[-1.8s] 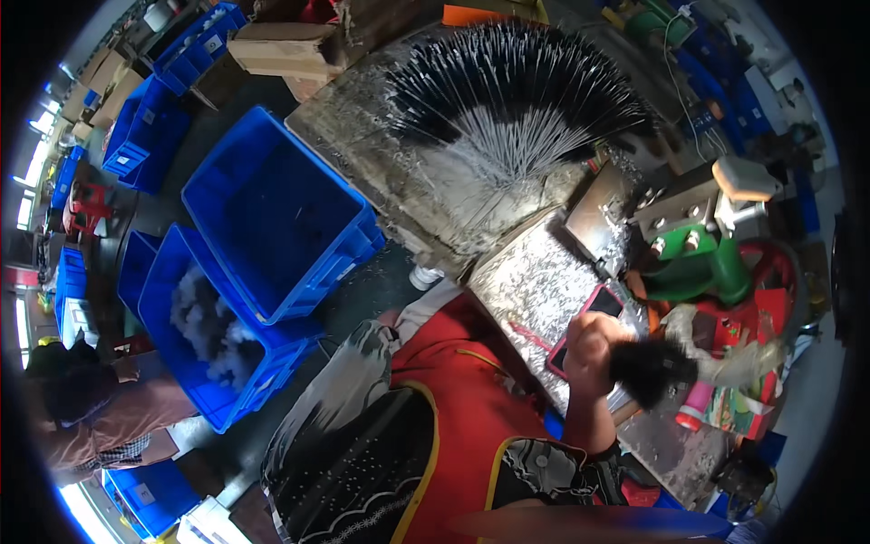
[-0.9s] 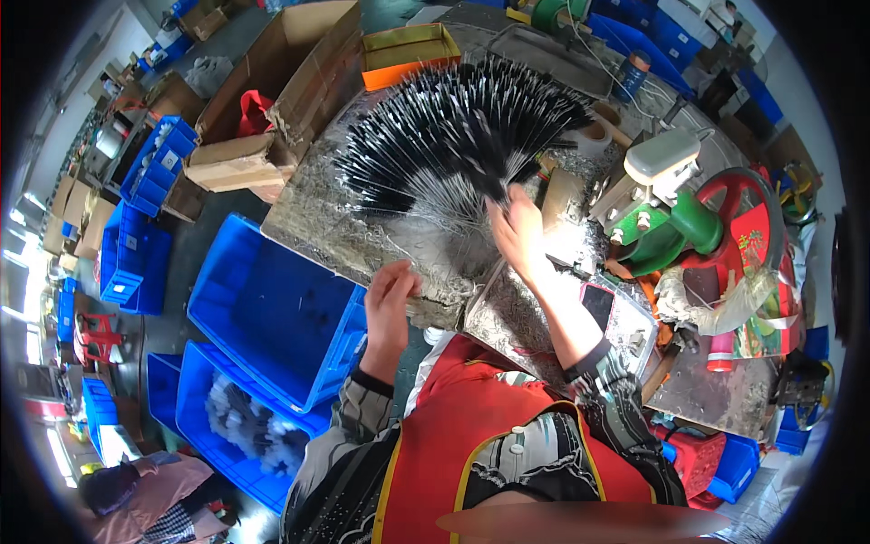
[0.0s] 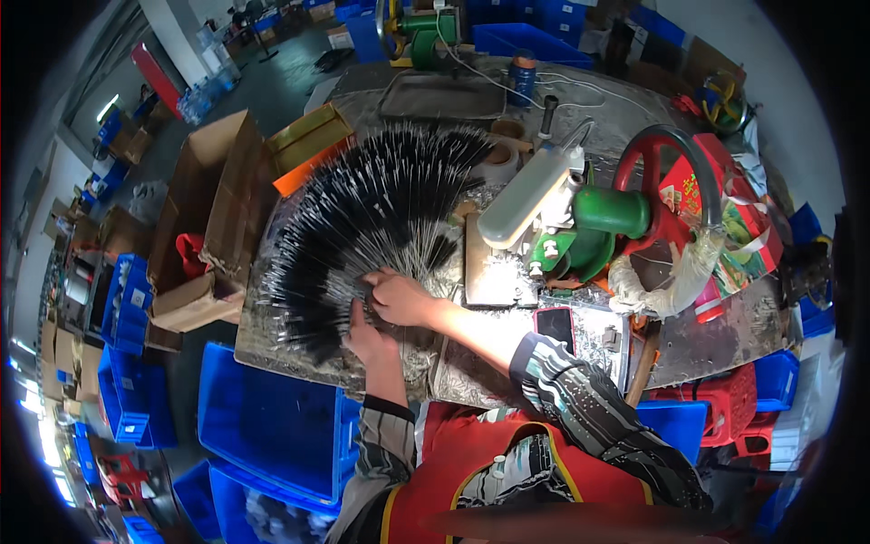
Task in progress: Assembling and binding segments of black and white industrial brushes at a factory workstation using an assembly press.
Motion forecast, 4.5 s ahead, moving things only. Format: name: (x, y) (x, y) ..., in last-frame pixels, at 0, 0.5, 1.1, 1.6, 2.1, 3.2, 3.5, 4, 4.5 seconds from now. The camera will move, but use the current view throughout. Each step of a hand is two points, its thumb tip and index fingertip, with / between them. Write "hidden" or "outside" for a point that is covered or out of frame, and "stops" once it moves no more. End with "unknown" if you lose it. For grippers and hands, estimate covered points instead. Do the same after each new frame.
large bunch of black wire brushes: hidden hidden hidden (325, 337) (326, 343) (253, 298) (223, 304) (247, 337) (350, 315)
single black wire brush: hidden hidden hidden hidden hidden hidden (379, 280) (388, 256) hidden
left hand: (355, 301)/(357, 296) (351, 295)/(351, 287) (353, 311)/(352, 301) (340, 312)/(347, 306) (353, 320)/(349, 313) (289, 282)/(280, 275) (259, 283)/(243, 274) (288, 317)/(279, 308) (397, 321)/(375, 302)
right hand: (378, 300)/(376, 292) (369, 267)/(377, 262) (362, 293)/(356, 288) (353, 303)/(348, 300) (354, 291)/(348, 285) (378, 287)/(385, 286) (399, 282)/(397, 276) (367, 277)/(363, 287) (394, 316)/(390, 296)

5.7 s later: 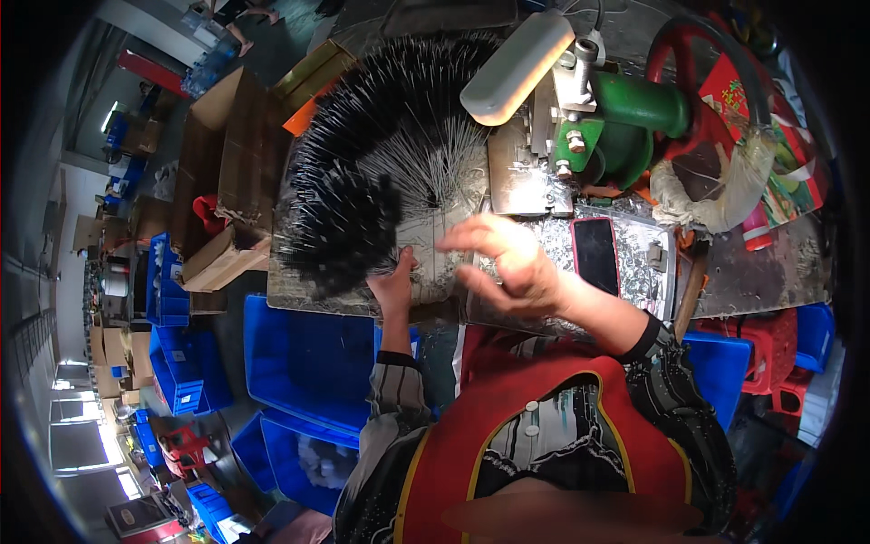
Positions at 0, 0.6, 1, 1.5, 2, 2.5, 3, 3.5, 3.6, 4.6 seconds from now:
large bunch of black wire brushes: (347, 234) (399, 306) (380, 300) (371, 305) (391, 274) (440, 225) (491, 210) (493, 204) (494, 205) (490, 212)
red press handwheel with taped handle: (707, 116) (707, 116) (707, 116) (707, 116) (707, 116) (705, 118) (708, 120) (709, 116) (711, 116) (712, 132)
left hand: (406, 247)/(399, 247) (401, 356)/(390, 339) (339, 322)/(347, 306) (346, 307)/(347, 298) (404, 252)/(406, 241) (403, 194)/(410, 174) (474, 175)/(478, 162) stops
right hand: (466, 270)/(449, 245) (412, 334)/(409, 322) (417, 313)/(414, 298) (431, 320)/(435, 307) (670, 258)/(666, 248) (704, 219)/(715, 204) (691, 193)/(688, 208) (714, 183)/(715, 201) (709, 187)/(709, 199) (647, 387)/(642, 394)

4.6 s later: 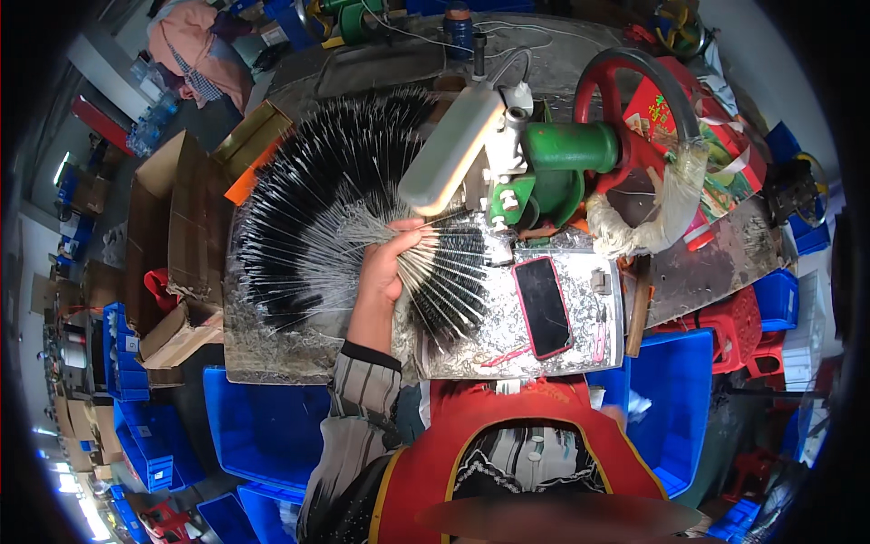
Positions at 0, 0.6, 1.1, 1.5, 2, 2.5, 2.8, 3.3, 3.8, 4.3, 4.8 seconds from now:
large bunch of black wire brushes: (434, 269) (425, 311) (446, 266) (440, 268) (439, 270) (434, 267) stops
left hand: (414, 235)/(417, 223) (378, 249)/(396, 248) (420, 235)/(428, 223) (413, 242)/(417, 228) (416, 243)/(422, 230) (410, 236)/(418, 225) (410, 237)/(415, 224) (408, 232)/(409, 221) stops
right hand: (616, 398)/(613, 406) (552, 422)/(550, 422) (541, 437)/(535, 438) (586, 409)/(586, 418) (637, 239)/(645, 227) (622, 215)/(625, 220) (624, 215)/(624, 225) (654, 197)/(651, 205) (654, 198)/(655, 209) (645, 203)/(646, 215) (646, 204)/(646, 213)

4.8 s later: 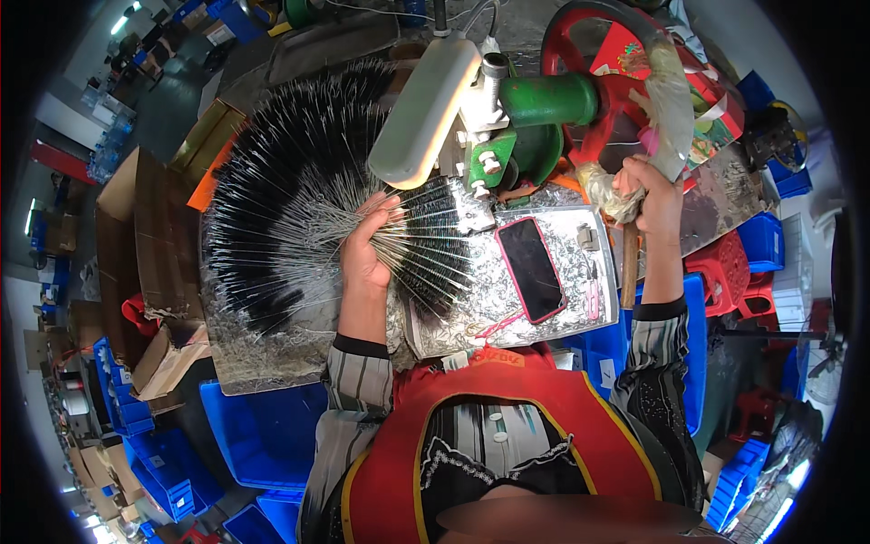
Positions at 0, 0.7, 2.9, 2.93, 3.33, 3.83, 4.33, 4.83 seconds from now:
right hand: (631, 158)/(632, 167) (634, 155)/(635, 166) (639, 149)/(639, 159) (640, 147)/(641, 159) (616, 172)/(617, 174) (640, 150)/(639, 158) (612, 171)/(609, 180) (625, 165)/(624, 171)

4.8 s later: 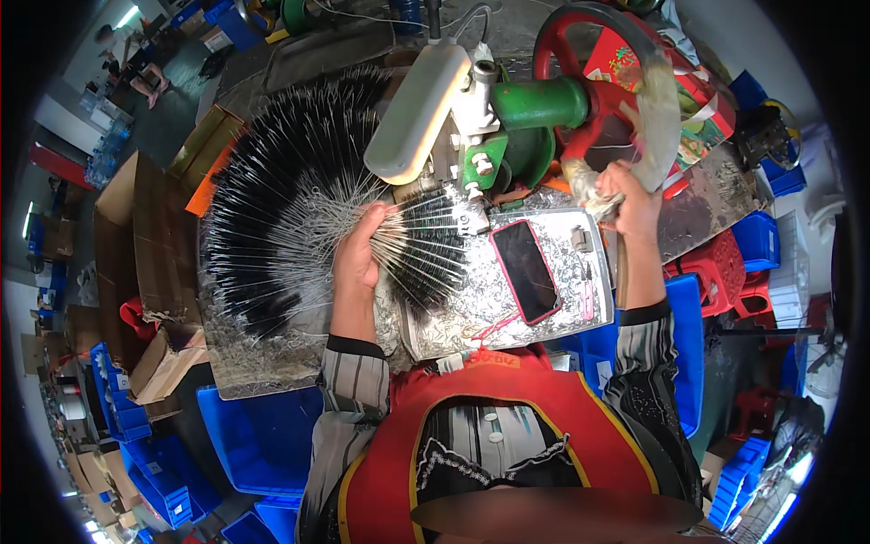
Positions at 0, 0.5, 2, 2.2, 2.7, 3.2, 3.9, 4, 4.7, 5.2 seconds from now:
right hand: (614, 164)/(613, 170) (619, 159)/(618, 167) (611, 167)/(612, 177) (618, 155)/(623, 174) (620, 156)/(626, 179) (623, 152)/(625, 165) (625, 148)/(632, 169) (617, 157)/(617, 168) (626, 148)/(632, 168) (602, 169)/(600, 178)

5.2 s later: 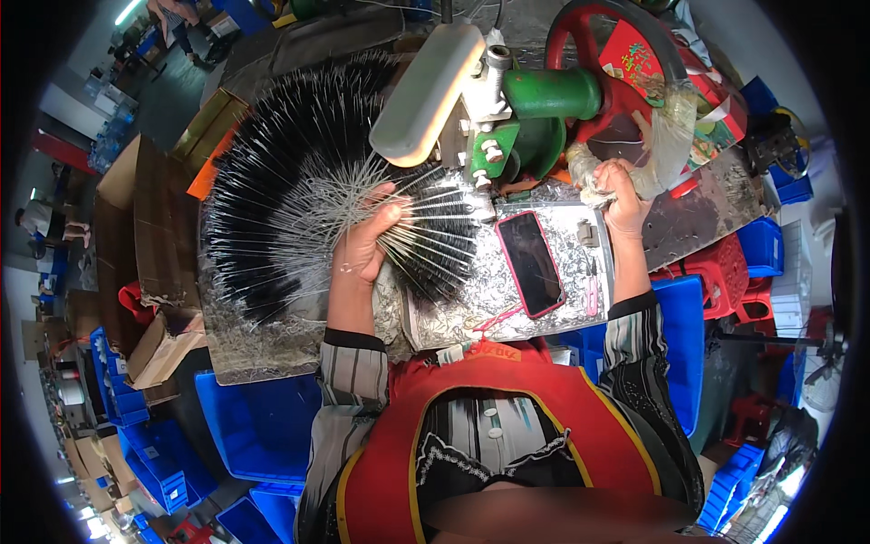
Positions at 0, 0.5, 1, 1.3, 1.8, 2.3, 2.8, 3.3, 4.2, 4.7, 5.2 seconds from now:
large bunch of black wire brushes: (417, 230) (405, 224) (404, 219) (403, 216) (406, 213) (407, 216) (406, 223) (409, 225) (409, 221) (409, 221) (419, 225)
left hand: (392, 206)/(391, 188) (383, 196)/(375, 182) (389, 186)/(385, 180) (388, 184)/(383, 179) (385, 180)/(379, 179) (384, 180)/(375, 177) (381, 196)/(379, 185) (384, 196)/(379, 184) (387, 188)/(378, 182) (386, 185)/(377, 179) (388, 197)/(387, 185)
right hand: (613, 166)/(610, 175) (624, 159)/(623, 162) (641, 141)/(647, 160) (638, 144)/(640, 152) (637, 148)/(636, 152) (613, 165)/(615, 170) (635, 149)/(636, 166) (631, 156)/(630, 156) (635, 149)/(634, 149) (631, 154)/(633, 158) (635, 148)/(631, 160)

